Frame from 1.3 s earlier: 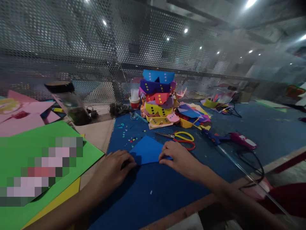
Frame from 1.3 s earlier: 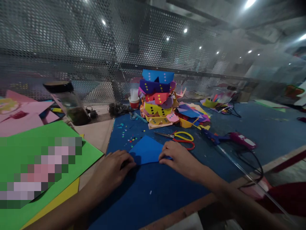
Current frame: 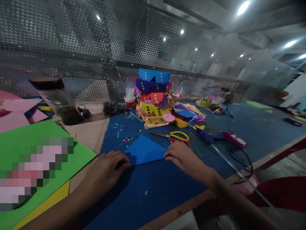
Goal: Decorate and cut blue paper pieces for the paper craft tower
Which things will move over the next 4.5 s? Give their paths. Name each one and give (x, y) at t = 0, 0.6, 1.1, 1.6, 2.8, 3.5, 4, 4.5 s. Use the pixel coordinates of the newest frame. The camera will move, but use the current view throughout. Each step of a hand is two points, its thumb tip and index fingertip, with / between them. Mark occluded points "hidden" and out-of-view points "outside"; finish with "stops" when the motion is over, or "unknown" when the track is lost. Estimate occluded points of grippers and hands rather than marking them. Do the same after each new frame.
left hand: (129, 162)/(128, 167) (129, 162)/(128, 167) (128, 162)/(128, 167) (129, 161)/(128, 167) (124, 164)/(120, 168) (117, 166)/(113, 166) (112, 168)/(109, 167) (134, 182)/(139, 166)
right hand: (166, 159)/(166, 160) (170, 157)/(169, 158) (170, 155)/(172, 156) (161, 160)/(161, 156) (136, 163)/(143, 160) (135, 161)/(146, 159) (134, 159)/(146, 159) (137, 159)/(146, 159)

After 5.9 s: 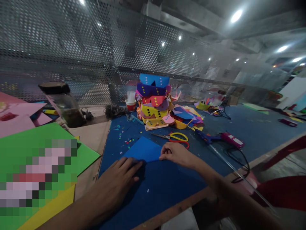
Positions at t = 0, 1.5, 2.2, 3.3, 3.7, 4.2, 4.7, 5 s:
red and yellow handled scissors: (174, 139) (190, 132) (154, 149) (166, 146) (186, 138) (171, 152) (168, 150) (182, 140)
left hand: (136, 175)/(144, 165) (135, 174)/(144, 164) (136, 175)/(145, 166) (135, 175)/(145, 164) (139, 174)/(148, 163) (150, 170)/(154, 161) (152, 174)/(157, 162) (153, 172)/(158, 162)
right hand: (159, 158)/(162, 157) (178, 141)/(184, 140) (143, 150)/(147, 161) (155, 145)/(159, 155) (175, 137)/(178, 148) (168, 155)/(172, 155) (169, 155)/(172, 153) (168, 138)/(171, 146)

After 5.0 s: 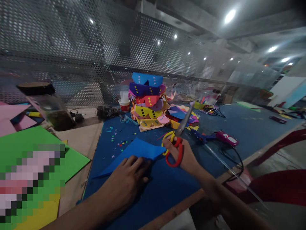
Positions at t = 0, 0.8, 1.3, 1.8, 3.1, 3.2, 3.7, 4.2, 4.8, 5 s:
blue folded paper triangle: (139, 151) (137, 151) (139, 151) (138, 151) (139, 152) (139, 152) (141, 153) (137, 155) (132, 156) (132, 155)
red and yellow handled scissors: (176, 141) (163, 151) (166, 149) (175, 146) (185, 144) (185, 144) (175, 147) (160, 150) (142, 154) (141, 155)
left hand: (147, 176)/(152, 164) (147, 177)/(151, 168) (145, 177)/(152, 164) (147, 177)/(152, 163) (145, 177)/(153, 163) (146, 176)/(152, 163) (126, 167)/(130, 168) (113, 170)/(114, 173) (108, 172)/(109, 173) (102, 174)/(108, 174)
right hand: (162, 140)/(165, 148) (150, 151)/(155, 160) (155, 148)/(157, 159) (164, 145)/(166, 156) (176, 140)/(176, 152) (174, 140)/(175, 152) (165, 145)/(167, 157) (149, 151)/(152, 162) (126, 155)/(133, 168) (126, 156)/(131, 169)

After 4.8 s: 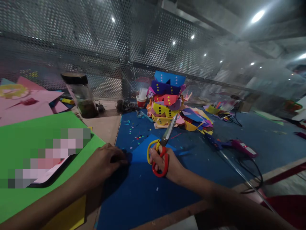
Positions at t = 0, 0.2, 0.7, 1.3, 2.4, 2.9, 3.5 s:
blue folded paper triangle: (148, 149) (148, 149) (147, 148) (158, 147) (156, 148) stops
red and yellow handled scissors: (161, 149) (160, 150) (158, 150) (148, 151) (137, 150) (133, 149) (132, 151)
left hand: (126, 160)/(126, 162) (121, 162)/(126, 163) (124, 160)/(127, 163) (124, 160)/(126, 164) (115, 162)/(117, 163) (116, 162)/(114, 165) (115, 162)/(112, 165)
right hand: (149, 148)/(151, 161) (148, 148)/(150, 161) (144, 149)/(146, 162) (135, 150)/(139, 162) (123, 150)/(128, 164) (117, 150)/(123, 163) (116, 152)/(122, 165)

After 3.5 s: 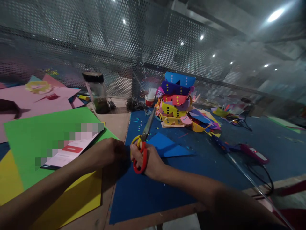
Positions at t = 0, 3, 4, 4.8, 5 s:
red and yellow handled scissors: (142, 146) (150, 145) (197, 146) (200, 147) (200, 147)
right hand: (129, 146)/(133, 158) (139, 144)/(141, 157) (198, 148)/(200, 143) (167, 160)/(170, 160) (166, 161)/(168, 158)

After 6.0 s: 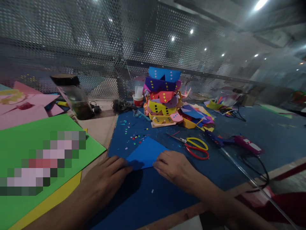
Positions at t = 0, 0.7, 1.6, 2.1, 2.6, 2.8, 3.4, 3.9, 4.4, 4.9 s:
left hand: (127, 171)/(133, 172) (126, 168)/(133, 172) (128, 163)/(131, 169) stops
right hand: (156, 167)/(156, 168) (149, 170)/(150, 168) (148, 164)/(149, 164) (161, 165)/(159, 165) (165, 164)/(164, 164) (169, 163)/(168, 163) (174, 162)/(172, 162) (176, 161)/(174, 161) (176, 156)/(175, 157) (176, 157)/(176, 156)

